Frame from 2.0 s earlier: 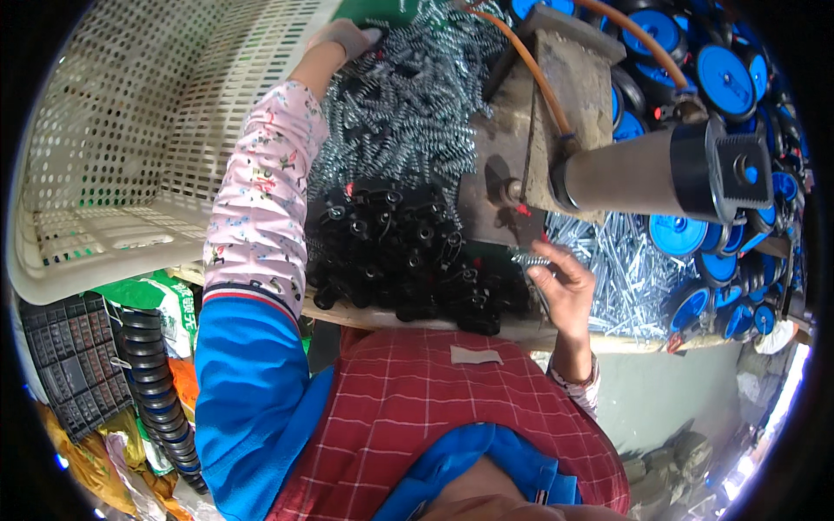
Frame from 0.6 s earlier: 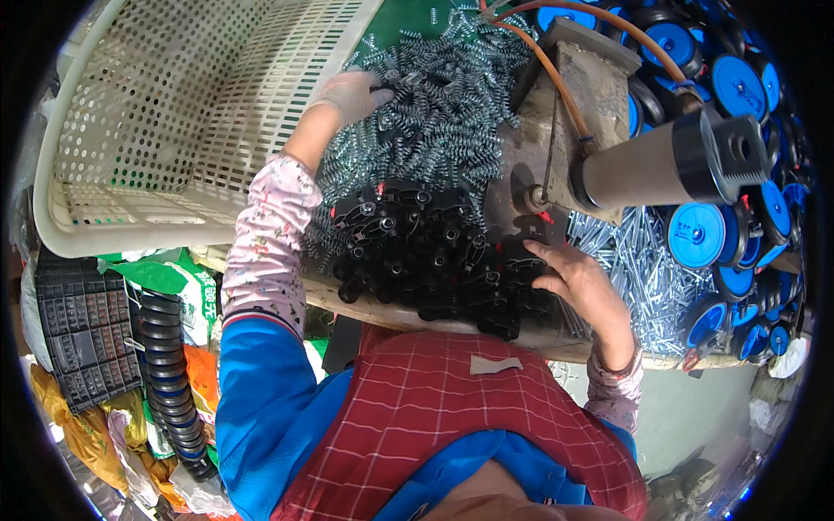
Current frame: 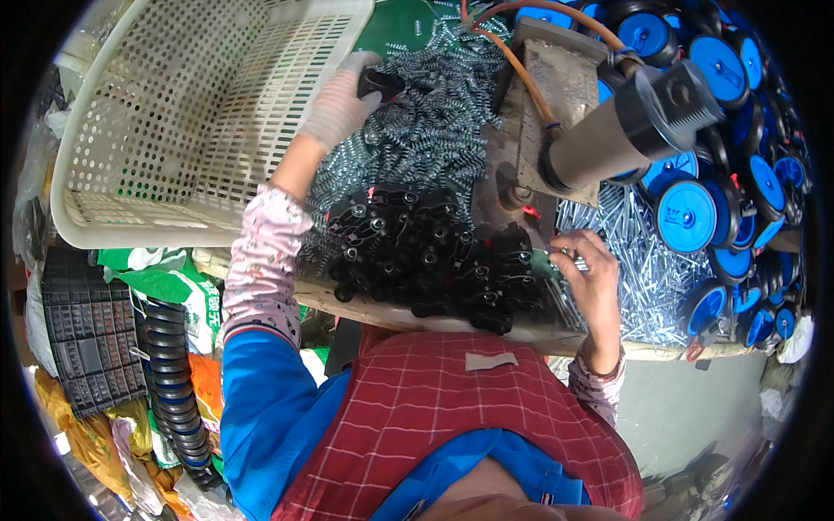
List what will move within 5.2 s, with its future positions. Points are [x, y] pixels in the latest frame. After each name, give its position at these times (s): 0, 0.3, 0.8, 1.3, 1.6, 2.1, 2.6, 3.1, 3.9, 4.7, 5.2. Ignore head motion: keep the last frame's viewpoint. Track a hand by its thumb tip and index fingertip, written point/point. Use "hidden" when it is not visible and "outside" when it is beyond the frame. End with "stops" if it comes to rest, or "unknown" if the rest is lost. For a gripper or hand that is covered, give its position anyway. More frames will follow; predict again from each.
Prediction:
black plastic caster housing with red tab: [380, 86] [451, 236] [433, 335] [449, 293] [453, 294] [447, 294] stops
black plastic caster housing with red tab: hidden hidden hidden hidden hidden hidden hidden [385, 128] [402, 201] [423, 253] [423, 253]
silver coil spring: [560, 251] [518, 246] hidden hidden hidden hidden hidden hidden hidden hidden hidden
silver coil spring: hidden hidden hidden hidden hidden [486, 205] hidden hidden [429, 184] hidden hidden
left hand: [380, 96]/[379, 65] [446, 233]/[457, 196] [440, 308]/[469, 292] [435, 311]/[443, 284] [435, 311]/[442, 286] [408, 275]/[412, 247] [379, 154]/[383, 123] [385, 153]/[382, 132] [405, 212]/[401, 178] [420, 91]/[411, 80] [411, 111]/[414, 88]
right hand: [552, 259]/[557, 241] [530, 255]/[536, 235] [458, 348]/[436, 312] [479, 243]/[483, 228] [483, 219]/[485, 199] [486, 214]/[489, 191] [477, 222]/[479, 197] [479, 212]/[483, 199] [445, 196]/[444, 175] [474, 244]/[470, 219] [490, 257]/[487, 236]

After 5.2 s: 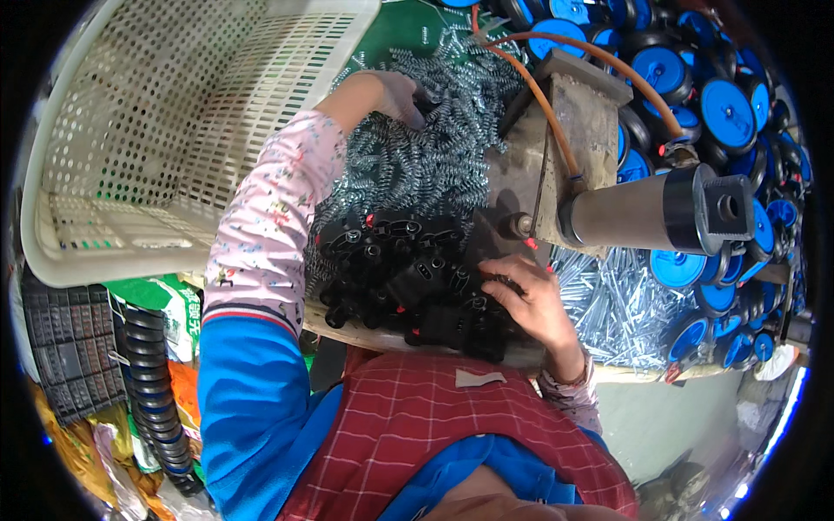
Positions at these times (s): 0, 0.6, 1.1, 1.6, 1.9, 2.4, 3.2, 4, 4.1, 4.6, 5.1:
black plastic caster housing with red tab: [424, 102] [432, 117] [425, 92] [393, 290] [377, 351] [367, 283] hidden hidden hidden hidden hidden
silver coil spring: hidden hidden [516, 281] [435, 288] hidden hidden hidden hidden hidden hidden hidden
left hand: [414, 125]/[418, 100] [423, 134]/[433, 111] [421, 94]/[419, 71] [395, 302]/[406, 267] [386, 330]/[399, 291] [366, 280]/[376, 260] [436, 109]/[439, 98] [435, 112]/[443, 95] [439, 110]/[447, 92] [456, 113]/[466, 94] [423, 126]/[435, 104]
right hand: [489, 288]/[487, 267] [499, 284]/[498, 272] [512, 289]/[510, 273] [439, 302]/[438, 281] [403, 356]/[375, 328] [472, 300]/[474, 265] [553, 178]/[557, 142] [569, 179]/[570, 152] [570, 179]/[573, 153] [566, 172]/[569, 158] [498, 263]/[492, 240]

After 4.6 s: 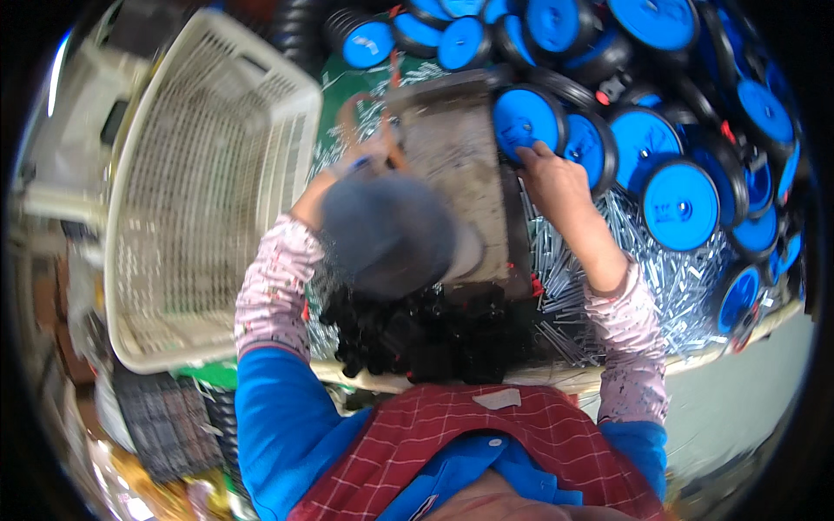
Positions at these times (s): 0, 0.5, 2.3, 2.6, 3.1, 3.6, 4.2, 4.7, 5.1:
bunch of black caster housings: hidden [381, 175] [346, 225] [360, 263] [331, 269] [336, 275] [335, 272] [339, 270] [343, 268]
black plastic caster housing: hidden [365, 216] [311, 254] [331, 261] [305, 248] [310, 277] [309, 273] hidden hidden
left hand: [400, 170]/[402, 148] [372, 197]/[373, 174] [296, 247]/[301, 238] [329, 276]/[322, 249] [309, 257]/[291, 249] [343, 294]/[317, 268] [341, 292]/[323, 269] [343, 293]/[324, 272] [346, 293]/[330, 273]
right hand: [525, 173]/[521, 156] [467, 295]/[452, 277] [369, 243]/[332, 208] [386, 268]/[340, 245] [356, 275]/[313, 252] [355, 228]/[342, 216] [366, 228]/[360, 219] [326, 258]/[317, 252] [337, 245]/[331, 236]

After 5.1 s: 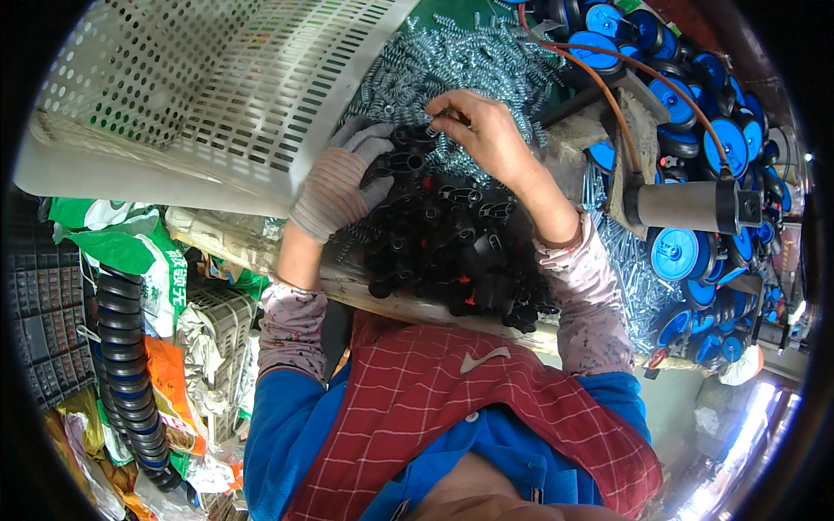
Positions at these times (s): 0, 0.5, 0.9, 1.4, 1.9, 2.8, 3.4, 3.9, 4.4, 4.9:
silver coil spring: hidden [446, 143] [444, 146] [442, 149] [419, 157] hidden hidden hidden hidden hidden
left hand: [385, 182]/[390, 149] [386, 185]/[400, 151] [387, 183]/[399, 147] [407, 178]/[411, 142] [410, 176]/[410, 138] [370, 166]/[352, 144] [332, 144]/[339, 135] [344, 172]/[345, 152] [329, 158]/[329, 144] [334, 142]/[326, 129]
right hand: [436, 124]/[434, 110] [451, 150]/[449, 136] [451, 148]/[451, 132] [439, 151]/[450, 141] [420, 165]/[411, 153] [373, 151]/[365, 128] outside outside outside outside

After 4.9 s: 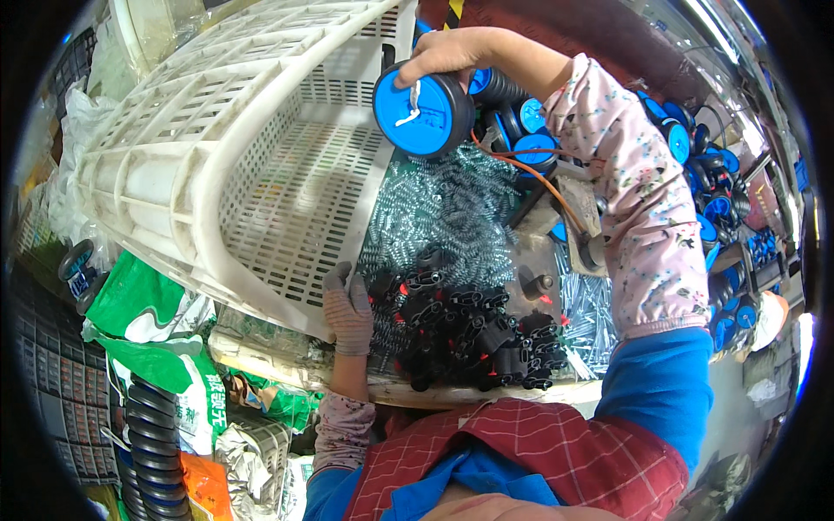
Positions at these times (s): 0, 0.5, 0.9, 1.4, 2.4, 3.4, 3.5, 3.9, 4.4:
strung stack of blue and black wheels: [427, 109] [381, 207] [381, 207] [443, 169] [353, 176] [352, 190] [349, 191] [377, 177] [377, 207]
red-handled scissors: [676, 363] [676, 363] [676, 363] [672, 363] [478, 85] [446, 109] [445, 109] [740, 261] [685, 380]
left hand: [355, 278]/[345, 268] [350, 289]/[342, 271] [329, 278]/[328, 261] [382, 198]/[375, 180] [390, 132]/[385, 134] [413, 136]/[409, 137] [407, 138]/[403, 141] [386, 130]/[376, 124] [273, 226]/[245, 243]
right hand: [390, 90]/[410, 84] [358, 175]/[374, 140] [724, 271]/[717, 272] [669, 357]/[674, 349] [493, 89]/[480, 82] [442, 138]/[446, 139] [447, 128]/[448, 129] [729, 250]/[738, 235] [691, 355]/[692, 359]

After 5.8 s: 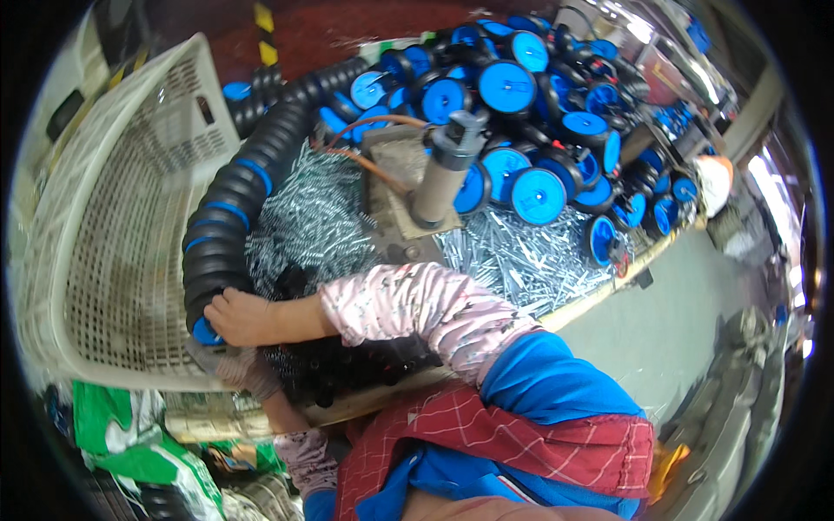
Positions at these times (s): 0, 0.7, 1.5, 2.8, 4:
strung stack of blue and black wheels: [235, 202] [272, 213] [274, 209] [296, 218] [296, 218]
white tie string: hidden [319, 264] [444, 314] hidden hidden
blue wheel with black tire: hidden hidden [359, 274] [428, 307] [508, 305]
steel axle pin: hidden hidden hidden [483, 317] [518, 287]
left hand: [237, 327]/[200, 332] [302, 262]/[270, 223] [351, 281]/[340, 234] [409, 319]/[395, 298] [481, 312]/[479, 290]
right hand: [224, 335]/[221, 323] [361, 323]/[346, 306] [534, 343]/[540, 353] [489, 311]/[493, 307] [519, 329]/[516, 288]

